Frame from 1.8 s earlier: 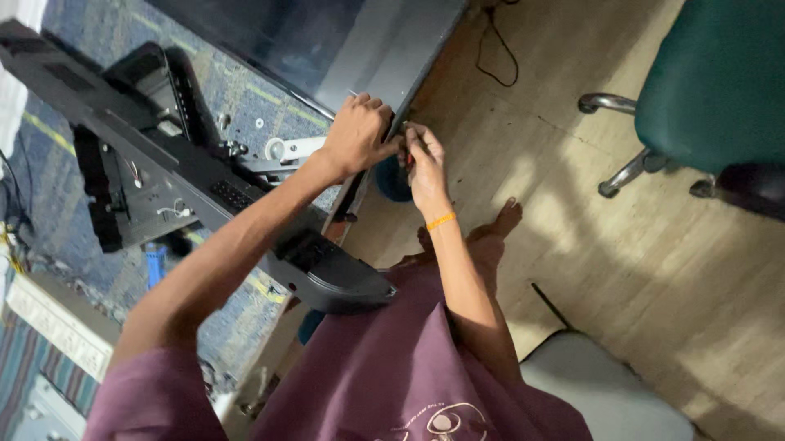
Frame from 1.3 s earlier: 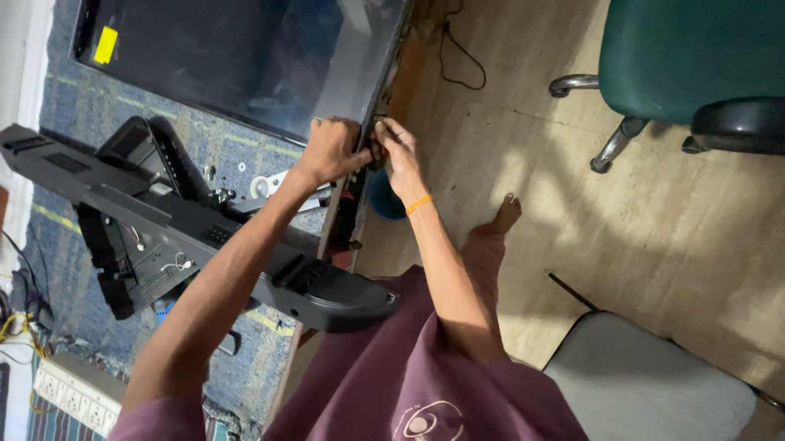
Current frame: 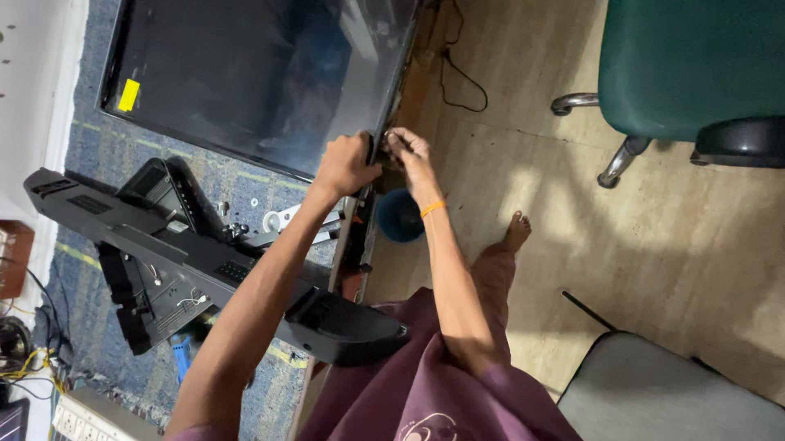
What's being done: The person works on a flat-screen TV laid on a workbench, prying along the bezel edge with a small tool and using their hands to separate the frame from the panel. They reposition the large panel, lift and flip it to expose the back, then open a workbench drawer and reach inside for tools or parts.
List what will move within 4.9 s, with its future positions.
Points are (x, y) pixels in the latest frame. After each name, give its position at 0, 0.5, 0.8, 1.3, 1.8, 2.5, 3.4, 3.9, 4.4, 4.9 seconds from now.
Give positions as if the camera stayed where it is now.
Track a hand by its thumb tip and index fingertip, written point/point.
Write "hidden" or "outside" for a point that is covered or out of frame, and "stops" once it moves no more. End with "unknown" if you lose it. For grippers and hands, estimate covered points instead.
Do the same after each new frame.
flat-screen TV: (260, 71) (263, 70) (255, 79) (257, 55) (276, 30) (284, 20) (289, 19) (298, 13) (292, 18) outside
small pry tool: (396, 145) (390, 144) (387, 147) (431, 132) (415, 86) (404, 90) (424, 80) (414, 75) (420, 70) (458, 60)
left hand: (387, 163)/(369, 139) (386, 164)/(366, 141) (388, 164)/(372, 148) (394, 78)/(388, 69) (412, 102)/(390, 82) (401, 110)/(384, 92) (408, 119)/(385, 104) (401, 117)/(384, 98) (408, 115)/(387, 101) (443, 13)/outside
right hand: (376, 113)/(373, 118) (374, 111)/(374, 113) (378, 110)/(375, 119) (420, 95)/(416, 92) (396, 42)/(391, 40) (398, 43)/(394, 43) (413, 40)/(408, 41) (406, 30)/(404, 33) (418, 29)/(416, 32) (451, 14)/(444, 19)

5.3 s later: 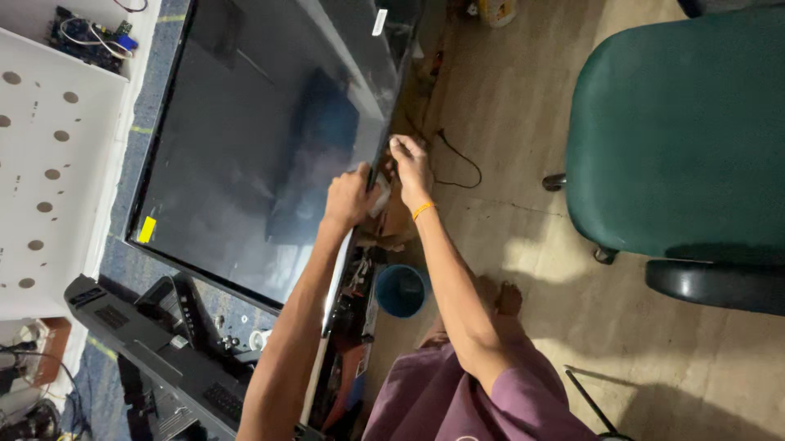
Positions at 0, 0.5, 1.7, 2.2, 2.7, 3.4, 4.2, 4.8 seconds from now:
flat-screen TV: (272, 137) (274, 128) (285, 135) (286, 137) (286, 140) (280, 151) (278, 174) (278, 157)
small pry tool: (395, 152) (393, 155) (396, 152) (392, 171) (392, 166) (395, 163) (398, 157) (409, 150)
left hand: (394, 172)/(375, 159) (392, 178)/(376, 169) (393, 181)/(369, 180) (391, 188)/(372, 181) (388, 192)/(373, 183) (391, 189)/(375, 179) (390, 190)/(376, 180) (399, 161)/(379, 152)
right hand: (384, 121)/(379, 120) (396, 117)/(389, 115) (390, 112)/(387, 120) (384, 137)/(380, 138) (385, 130)/(382, 131) (383, 127)/(384, 129) (392, 120)/(394, 129) (392, 121)/(387, 119)

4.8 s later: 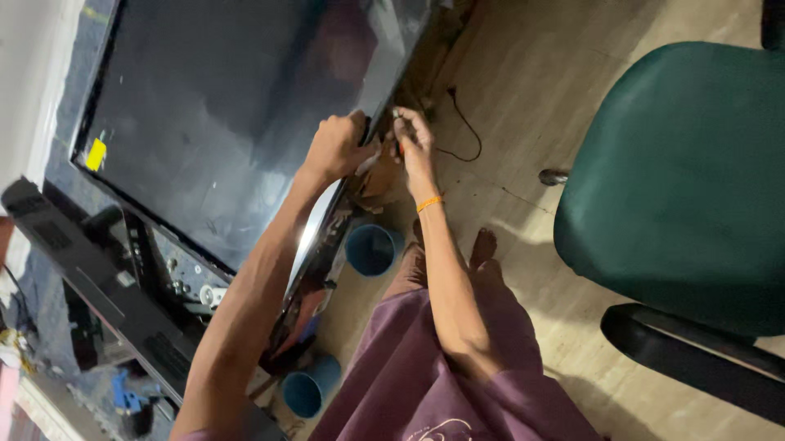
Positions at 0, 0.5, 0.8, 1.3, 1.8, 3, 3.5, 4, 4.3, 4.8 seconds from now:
flat-screen TV: (245, 108) (257, 92) (264, 99) (260, 84) (267, 56) (273, 42) (276, 34) (277, 34) (276, 34) (268, 20)
small pry tool: (399, 134) (390, 133) (387, 128) (403, 122) (432, 91) (423, 66) (424, 67) (422, 72) (425, 67) (456, 65)
left hand: (386, 140)/(366, 124) (383, 145)/(365, 120) (388, 140)/(363, 118) (386, 141)/(368, 128) (417, 66)/(405, 45) (431, 80)/(404, 54) (435, 82)/(403, 58) (433, 80)/(404, 54) (432, 78)/(405, 51) (434, 68)/(411, 39)
right hand: (387, 96)/(382, 90) (386, 92)/(382, 97) (389, 88)/(386, 96) (409, 78)/(401, 85) (439, 40)/(430, 48) (429, 9)/(426, 22) (429, 10)/(427, 22) (423, 18)/(422, 29) (424, 7)/(425, 17) (465, 12)/(459, 27)

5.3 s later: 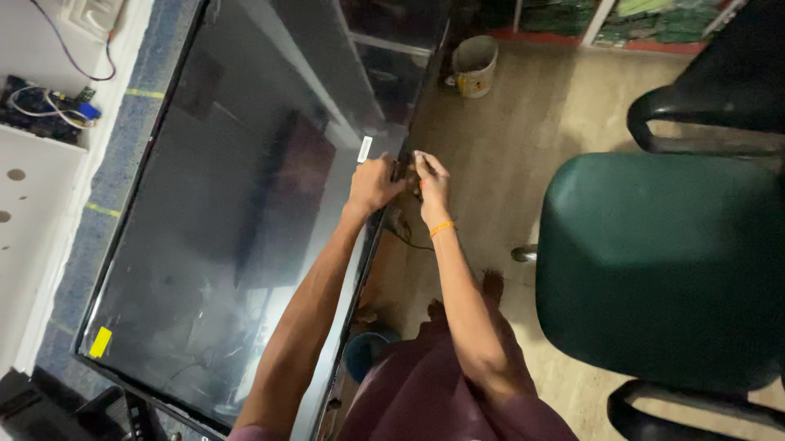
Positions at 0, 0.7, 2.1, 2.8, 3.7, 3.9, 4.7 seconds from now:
flat-screen TV: (251, 202) (275, 183) (279, 165) (292, 143) (290, 137) (291, 141) (278, 140)
small pry tool: (420, 170) (412, 161) (438, 114) (428, 105) (429, 97) (429, 94) (449, 94)
left hand: (425, 171)/(397, 155) (410, 178)/(391, 162) (434, 98)/(412, 78) (436, 108)/(415, 90) (437, 107)/(412, 89) (432, 105)/(411, 86) (435, 75)/(423, 53)
right hand: (412, 135)/(407, 132) (408, 124)/(404, 128) (433, 74)/(428, 79) (426, 63)/(420, 69) (421, 58)/(421, 65) (422, 55)/(421, 64) (449, 59)/(444, 61)

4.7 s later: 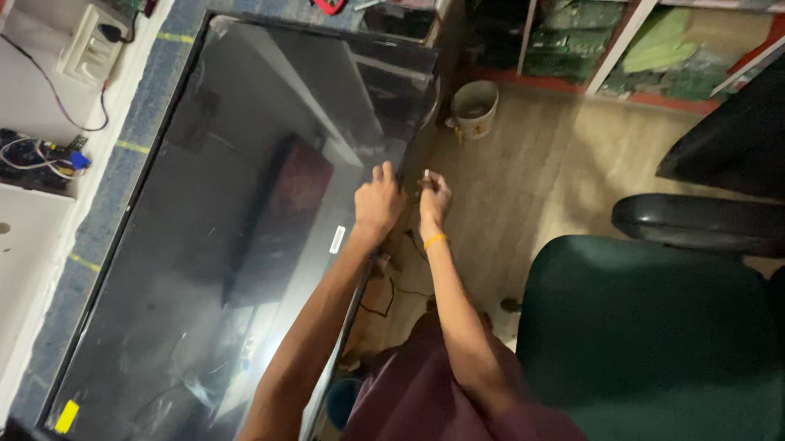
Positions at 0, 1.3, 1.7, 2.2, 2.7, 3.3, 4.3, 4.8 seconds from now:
flat-screen TV: (239, 245) (265, 204) (267, 197) (274, 180) (274, 177) (273, 178) (258, 149) (250, 149)
small pry tool: (426, 183) (430, 123) (435, 100) (438, 96) (434, 87) (445, 91) (461, 92) (456, 93)
left hand: (407, 175)/(395, 154) (422, 158)/(410, 143) (427, 135)/(405, 119) (449, 90)/(424, 76) (434, 91)/(419, 78) (441, 101)/(423, 92) (446, 96)/(445, 82) (449, 104)/(447, 93)
right hand: (426, 149)/(423, 149) (428, 84)/(426, 93) (434, 57)/(431, 66) (432, 55)/(430, 65) (426, 48)/(429, 56) (434, 62)/(431, 71) (452, 90)/(447, 101) (445, 92)/(442, 101)

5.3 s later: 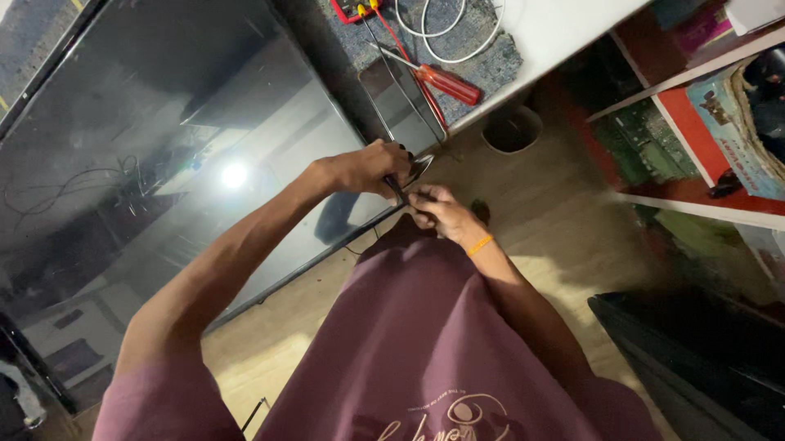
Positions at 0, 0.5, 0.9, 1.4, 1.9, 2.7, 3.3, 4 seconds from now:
flat-screen TV: (172, 178) (170, 172) (166, 183) (190, 193) (174, 193) (192, 188) (189, 187) (198, 186)
small pry tool: (417, 201) (414, 199) (426, 208) (421, 203) (402, 218) (397, 199) (402, 190) (395, 186)
left hand: (396, 209)/(404, 186) (393, 210)/(398, 191) (400, 206)/(409, 175) (383, 221)/(387, 203) (379, 219)/(370, 202) (375, 208)/(364, 194) (378, 210)/(366, 194) (369, 207)/(361, 190)
right hand: (399, 193)/(397, 192) (397, 190)/(396, 191) (411, 199)/(404, 200) (408, 201)/(403, 199) (398, 203)/(398, 203) (398, 186)/(396, 180) (398, 181)/(401, 180) (393, 178)/(396, 173)

